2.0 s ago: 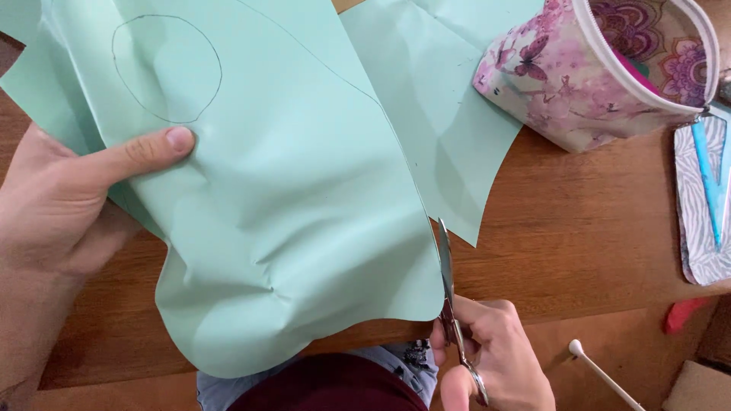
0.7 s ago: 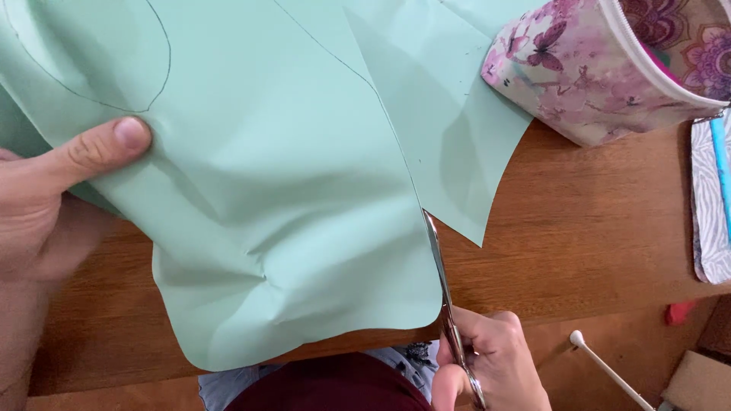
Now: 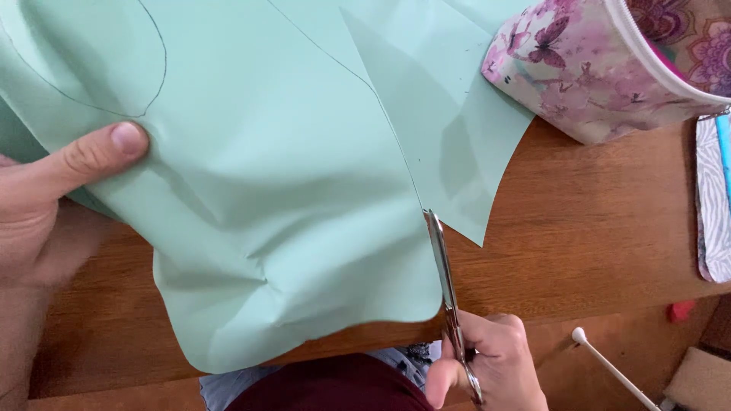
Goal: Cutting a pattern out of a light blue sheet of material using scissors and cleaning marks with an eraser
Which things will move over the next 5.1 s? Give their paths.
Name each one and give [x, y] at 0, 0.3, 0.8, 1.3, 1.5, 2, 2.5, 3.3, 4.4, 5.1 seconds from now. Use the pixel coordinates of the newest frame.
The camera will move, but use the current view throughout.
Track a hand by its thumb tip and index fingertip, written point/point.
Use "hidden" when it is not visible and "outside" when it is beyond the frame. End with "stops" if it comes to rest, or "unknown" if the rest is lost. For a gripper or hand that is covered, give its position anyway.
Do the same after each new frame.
light blue sheet with drawn pattern: [251, 171] [245, 174] [227, 167] [232, 165] [244, 175] [243, 186] [246, 193] [232, 193] stops
metal scissors: [450, 311] [464, 316] [482, 299] [463, 275] [456, 278] [447, 289] [442, 293] [437, 301] [434, 306] [433, 309]
left hand: [133, 127]/[122, 89] [129, 131]/[121, 70] [145, 123]/[126, 62] [139, 128]/[127, 58] [151, 141]/[148, 70] [143, 152]/[124, 76] [151, 167]/[142, 126] [124, 186]/[123, 116] [121, 179]/[110, 101] [136, 186]/[140, 125]
right hand: [408, 374]/[458, 378] [474, 388]/[456, 366] [480, 358]/[514, 341] [486, 347]/[492, 308] [500, 357]/[476, 315] [491, 367]/[460, 335] [455, 356]/[459, 343] [435, 357]/[449, 357] [404, 375]/[455, 361] [391, 367]/[452, 360]

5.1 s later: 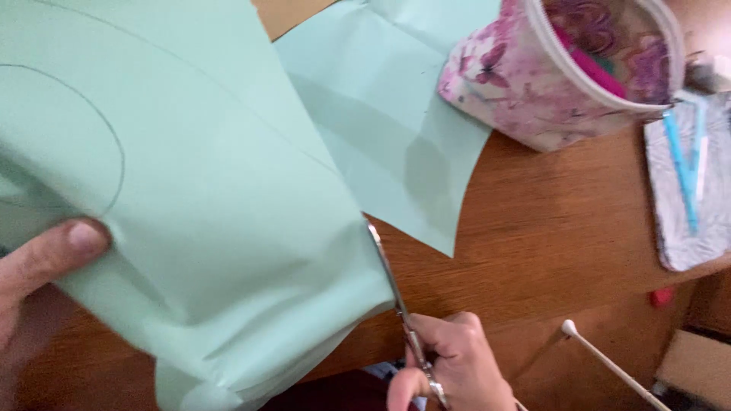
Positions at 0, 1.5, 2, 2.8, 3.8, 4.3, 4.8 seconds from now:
light blue sheet with drawn pattern: [200, 223] [189, 227] [192, 226] [222, 229] [222, 232] [228, 226] [235, 234]
metal scissors: [407, 324] [495, 270] [439, 333] [401, 314] [402, 325] [407, 320] [413, 327]
left hand: [101, 230]/[103, 168] [128, 246]/[100, 181] [131, 239]/[107, 165] [181, 260]/[168, 195] [184, 263]/[168, 194] [189, 258]/[178, 187] [191, 267]/[185, 193]
right hand: [369, 386]/[427, 374] [492, 350]/[472, 327] [447, 386]/[460, 373] [412, 394]/[410, 357] [400, 397]/[414, 367] [410, 382]/[418, 378] [427, 381]/[444, 385]

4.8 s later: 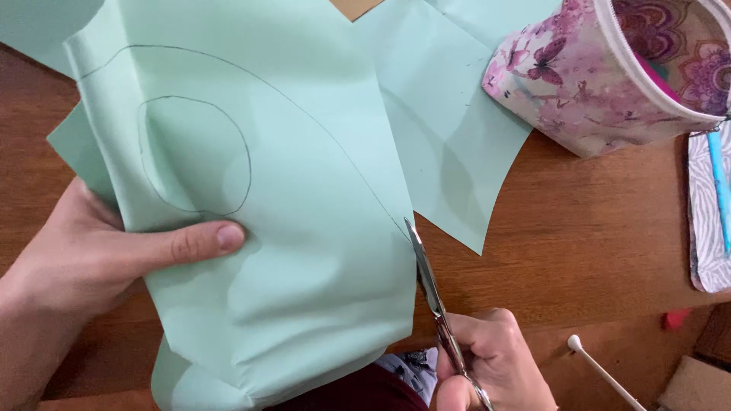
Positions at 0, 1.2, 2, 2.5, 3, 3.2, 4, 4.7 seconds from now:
light blue sheet with drawn pattern: [274, 211] [283, 214] [318, 235] [330, 236] [328, 235] [326, 233] [325, 230] [328, 226]
metal scissors: [441, 320] [453, 335] [445, 351] [438, 348] [437, 342] [434, 338] stops
left hand: [231, 239]/[228, 167] [243, 244]/[250, 172] [278, 281]/[298, 216] [294, 284]/[316, 234] [291, 284]/[310, 234] [291, 282]/[308, 236] [287, 278]/[306, 226] [285, 241]/[291, 183]
right hand: [455, 374]/[469, 381] [456, 387]/[487, 386] outside/[472, 404] [455, 406]/[460, 396] [435, 394]/[458, 399] [442, 393]/[457, 396] [424, 380]/[456, 388] [428, 390]/[450, 395]

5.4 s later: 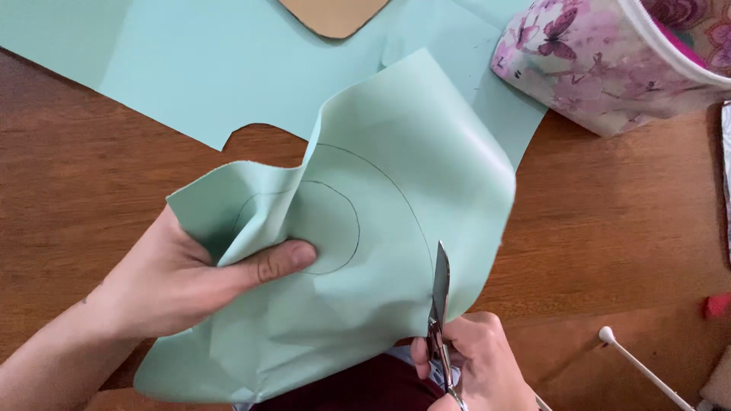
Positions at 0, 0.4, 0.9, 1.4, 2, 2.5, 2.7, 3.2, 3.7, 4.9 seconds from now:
light blue sheet with drawn pattern: [348, 245] [348, 243] [347, 241] [350, 241] [355, 246] [356, 248] [354, 248] [314, 231] [317, 254] [353, 268]
metal scissors: [436, 337] [440, 323] [441, 318] [445, 317] [455, 315] [458, 320] [458, 320] [455, 326] [460, 344] [456, 315]
left hand: [303, 250]/[307, 216] [309, 251]/[281, 251] [308, 249]/[294, 237] [309, 251]/[279, 247] [316, 255]/[282, 256] [313, 257]/[277, 259] [313, 260]/[263, 263] [280, 228]/[281, 161] [296, 227]/[320, 173] [332, 251]/[311, 268]
right hand: [416, 397]/[425, 367] [433, 384]/[431, 369] [430, 375]/[435, 382] [451, 380]/[457, 382] [473, 383]/[482, 388] [452, 380]/[489, 388] [458, 390]/[489, 387] [454, 389]/[472, 392] [450, 396]/[460, 394] [452, 373]/[455, 374]

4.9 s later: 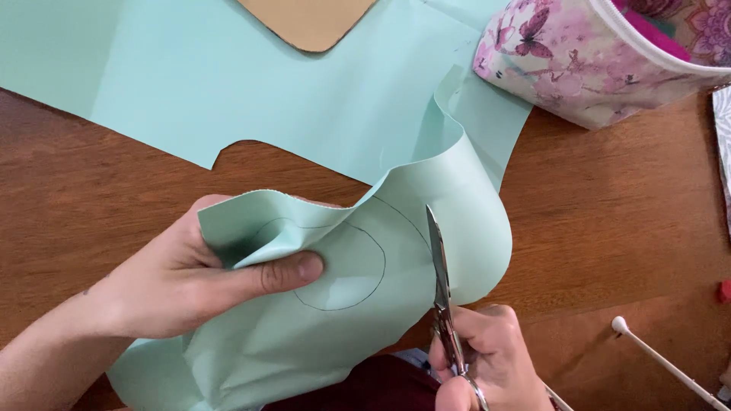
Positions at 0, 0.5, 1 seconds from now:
metal scissors: [445, 320] [458, 311] [465, 310]
left hand: [315, 265]/[296, 283] [316, 265]/[277, 283] [313, 264]/[269, 276]
right hand: [440, 379]/[450, 378] [436, 390]/[488, 366] [441, 389]/[505, 358]

